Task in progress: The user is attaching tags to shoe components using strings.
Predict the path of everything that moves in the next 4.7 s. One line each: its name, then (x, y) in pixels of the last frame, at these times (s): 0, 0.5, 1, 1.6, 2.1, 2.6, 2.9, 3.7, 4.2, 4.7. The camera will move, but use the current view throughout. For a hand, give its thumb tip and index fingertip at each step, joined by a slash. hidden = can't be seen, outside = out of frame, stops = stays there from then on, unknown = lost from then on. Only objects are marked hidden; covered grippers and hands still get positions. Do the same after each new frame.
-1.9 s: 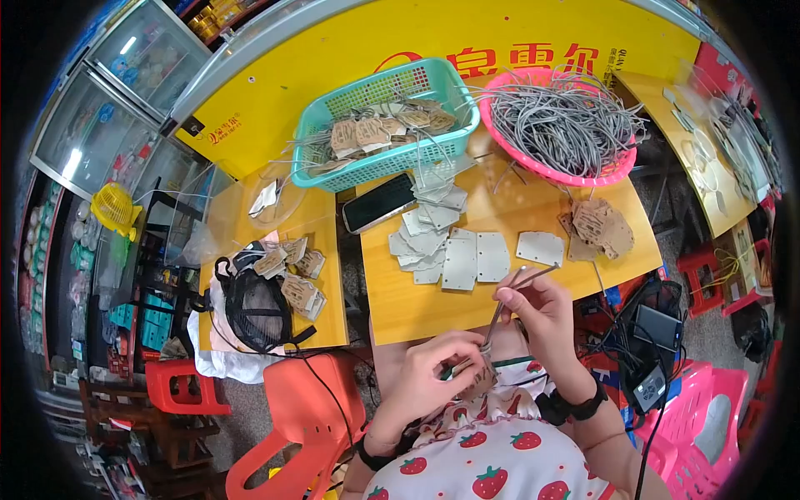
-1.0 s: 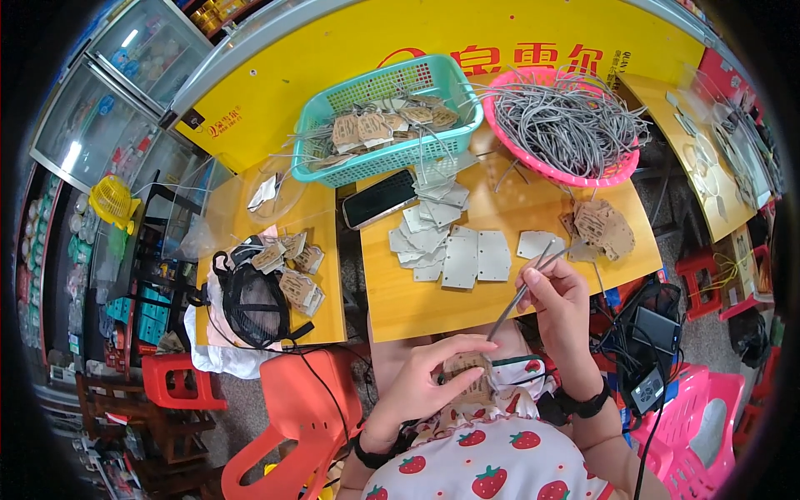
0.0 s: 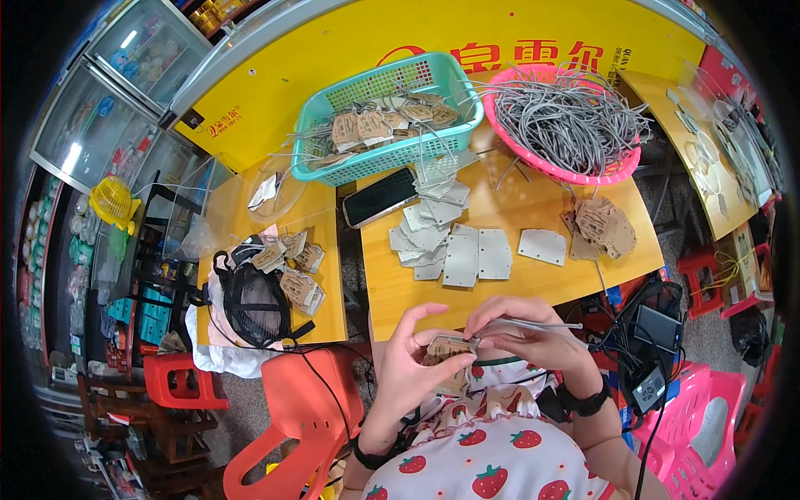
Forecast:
brown printed tag with grey backing: (450, 356) (449, 350) (454, 358) (462, 360) (444, 308) (382, 93) (347, 128) stops
grey string: (519, 324) (515, 314) (510, 303) (511, 294) (518, 256) hidden hidden hidden hidden hidden
grey perforated card: (494, 254) (494, 254) (494, 254) (494, 254) (494, 254) (494, 254) (494, 254) (502, 257) (478, 317) (493, 285)
brown printed tag: hidden hidden hidden hidden hidden hidden hidden (616, 224) (497, 333) (493, 299)
left hand: (470, 361)/(443, 307) (474, 355)/(452, 311) (471, 352)/(455, 316) (484, 363)/(487, 339) (430, 328)/(426, 315) (369, 101)/(352, 88) (487, 264)/(482, 213) (499, 270)/(481, 236) (459, 294)/(481, 315) (473, 308)/(470, 292)
right hand: (483, 346)/(473, 329) (474, 329)/(472, 319) (481, 318)/(477, 304) (496, 299)/(492, 296) (572, 253)/(567, 246) (583, 275)/(587, 262) (575, 276)/(578, 260) (608, 255)/(614, 240) (517, 324)/(515, 310) (516, 289)/(520, 282)

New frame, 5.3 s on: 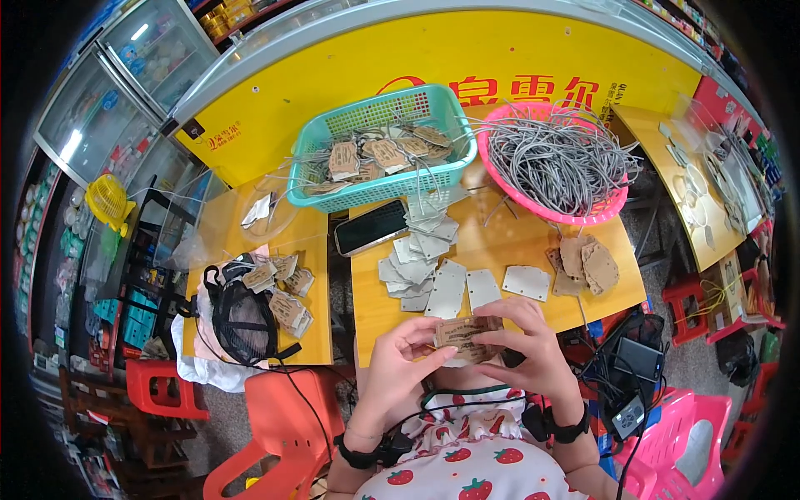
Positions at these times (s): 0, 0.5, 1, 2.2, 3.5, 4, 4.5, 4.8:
grey perforated card: hidden hidden hidden (464, 355) (421, 344) (427, 366) (435, 372) (442, 377)
brown printed tag: (465, 339) (460, 346) (461, 352) (458, 329) (400, 324) (406, 337) (414, 343) (423, 346)
left hand: (451, 353)/(444, 320) (455, 375)/(446, 316) (457, 380)/(450, 320) (443, 338)/(445, 317) (417, 331)/(399, 309) (422, 351)/(399, 322) (428, 357)/(410, 326) (434, 361)/(416, 328)
right hand: (481, 367)/(480, 340) (473, 376)/(468, 343) (472, 381)/(466, 348) (497, 311)/(490, 302) (438, 414)/(419, 407) (463, 348)/(461, 339) (460, 360)/(457, 349) (458, 369)/(453, 360)

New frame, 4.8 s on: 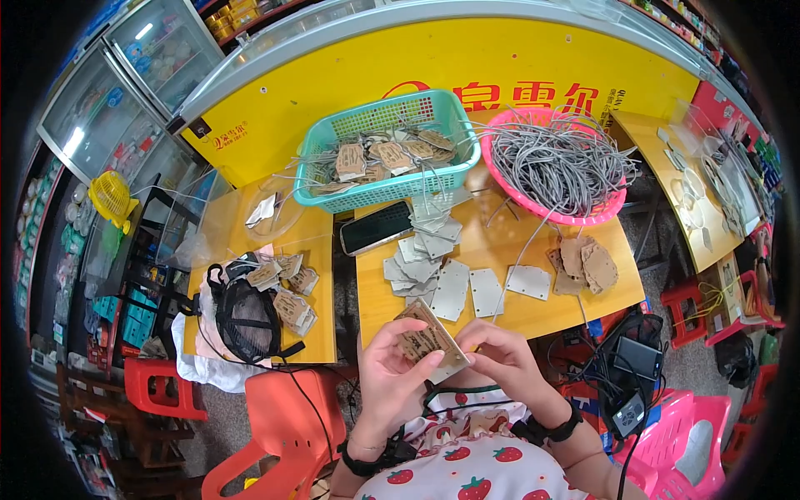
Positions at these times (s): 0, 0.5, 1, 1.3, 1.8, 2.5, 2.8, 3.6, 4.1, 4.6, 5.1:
grey perforated card: (448, 370) (449, 362) (323, 339) (321, 348) hidden hidden hidden (320, 362) (292, 364) hidden hidden
brown printed tag: (429, 340) (427, 339) (295, 323) (293, 331) (386, 358) (247, 345) (256, 349) (282, 351) (255, 354) (243, 354) (242, 359)
grey string: (506, 287) (500, 285) (372, 338) (390, 357) (502, 354) (383, 346) (370, 340) (400, 365) (379, 353) (379, 348) (373, 387)
left hand: (440, 354)/(421, 322) (444, 354)/(428, 329) (310, 326)/(280, 312) (307, 336)/(274, 321) (409, 375)/(379, 356) (261, 348)/(226, 335) (261, 357)/(223, 336) (299, 359)/(261, 339) (270, 355)/(234, 346) (255, 356)/(224, 344) (252, 369)/(209, 350)
right hand: (463, 363)/(457, 353) (468, 354)/(465, 342) (497, 362)/(499, 353) (501, 381)/(498, 363) (482, 360)/(440, 395) (482, 350)/(475, 353) (480, 347)/(476, 328) (454, 371)/(443, 382) (469, 353)/(456, 358) (483, 350)/(477, 355) (484, 360)/(480, 343)

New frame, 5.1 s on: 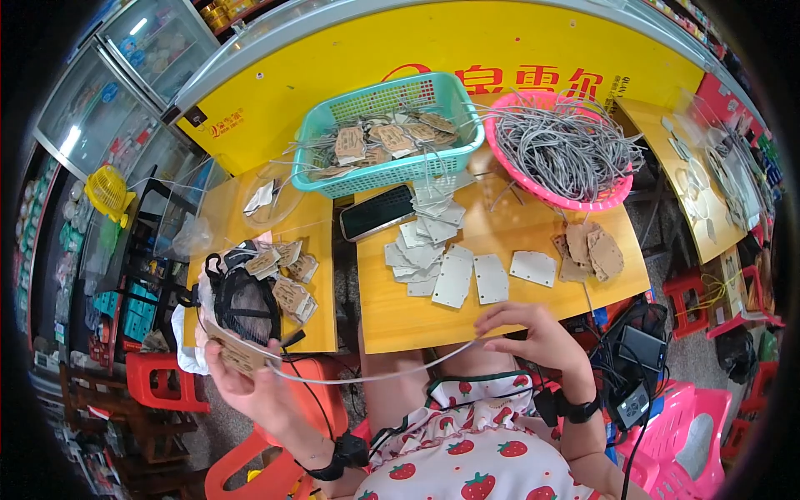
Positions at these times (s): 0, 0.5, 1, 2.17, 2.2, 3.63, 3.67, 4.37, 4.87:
brown printed tag: (240, 351) (323, 348) (216, 354) (215, 352) (215, 352) (369, 355) (369, 353) (385, 346) (385, 346)
grey string: (375, 377) (406, 366) (373, 346) (374, 348) (374, 348) (434, 363) (433, 363) (456, 352) (459, 346)
left hand: (250, 362)/(206, 343) (366, 354)/(292, 337) (227, 354)/(194, 345) (219, 357)/(194, 343) (219, 357)/(194, 343) (426, 379)/(342, 355) (427, 379)/(342, 353) (417, 379)/(379, 341) (416, 374)/(388, 343)
right hand: (489, 349)/(485, 331) (433, 384)/(424, 359) (484, 336)/(484, 326) (491, 333)/(493, 323) (491, 333)/(494, 323) (428, 380)/(426, 353) (429, 379)/(427, 355) (496, 335)/(493, 327) (508, 323)/(507, 315)

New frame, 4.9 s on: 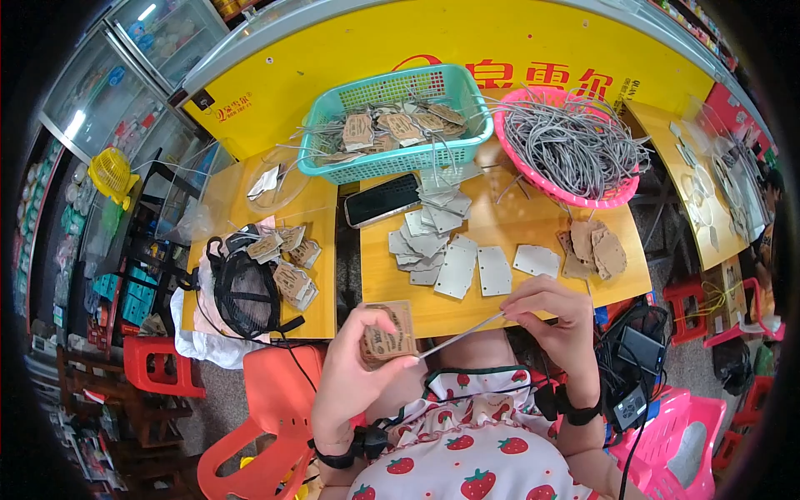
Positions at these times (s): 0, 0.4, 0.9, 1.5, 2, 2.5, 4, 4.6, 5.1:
grey perforated card: hidden hidden hidden (451, 327) (451, 327) (457, 330) (433, 321) (431, 313) (429, 306)
brown printed tag: (388, 332) (306, 317) (419, 337) (431, 359) (427, 357) (432, 357) (421, 349) (266, 312) (422, 329)
grey string: (462, 335) (455, 311) (516, 325) (485, 363) (483, 360) (502, 367) (507, 278) (422, 310) (463, 334)
left hand: (417, 362)/(391, 329) (346, 334)/(303, 306) (444, 370)/(411, 304) (467, 387)/(427, 338) (460, 391)/(418, 327) (463, 396)/(424, 327) (440, 378)/(424, 327) (307, 316)/(247, 287) (443, 343)/(410, 296)
right hand: (512, 315)/(512, 306) (564, 292)/(566, 281) (517, 327)/(522, 313) (490, 334)/(484, 321) (471, 360)/(471, 345) (473, 363)/(473, 351) (608, 247)/(614, 225) (539, 311)/(537, 304) (476, 343)/(472, 325)

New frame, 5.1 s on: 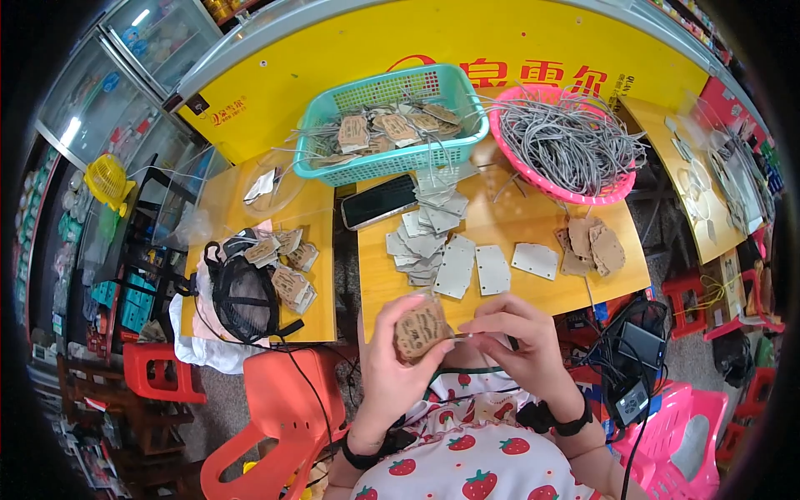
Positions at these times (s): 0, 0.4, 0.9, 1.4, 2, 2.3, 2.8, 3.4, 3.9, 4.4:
grey perforated card: (428, 307) (427, 301) (431, 304) (439, 307) (435, 304) (435, 302) (437, 301) (430, 300) (437, 300) (452, 304)
brown printed tag: (421, 330) (428, 333) (441, 342) (457, 345) (444, 343) (445, 342) (445, 343) (438, 338) (446, 343) (454, 338)
grey string: (462, 335) (472, 339) (489, 342) (459, 305) (485, 335) (488, 336) (487, 335) (483, 331) (489, 334) (492, 352)
left hand: (443, 344)/(408, 297) (457, 345)/(421, 308) (456, 343)/(439, 317) (465, 350)/(463, 321) (460, 346)/(448, 315) (460, 345)/(451, 315) (460, 343)/(451, 314) (458, 342)/(437, 312) (463, 343)/(450, 315) (467, 352)/(455, 314)
right hand: (476, 343)/(471, 325) (463, 342)/(462, 326) (466, 333)/(476, 316) (470, 333)/(476, 313) (466, 334)/(474, 323) (467, 334)/(480, 323) (463, 334)/(481, 319) (467, 333)/(475, 323) (469, 330)/(485, 318) (471, 336)/(496, 289)

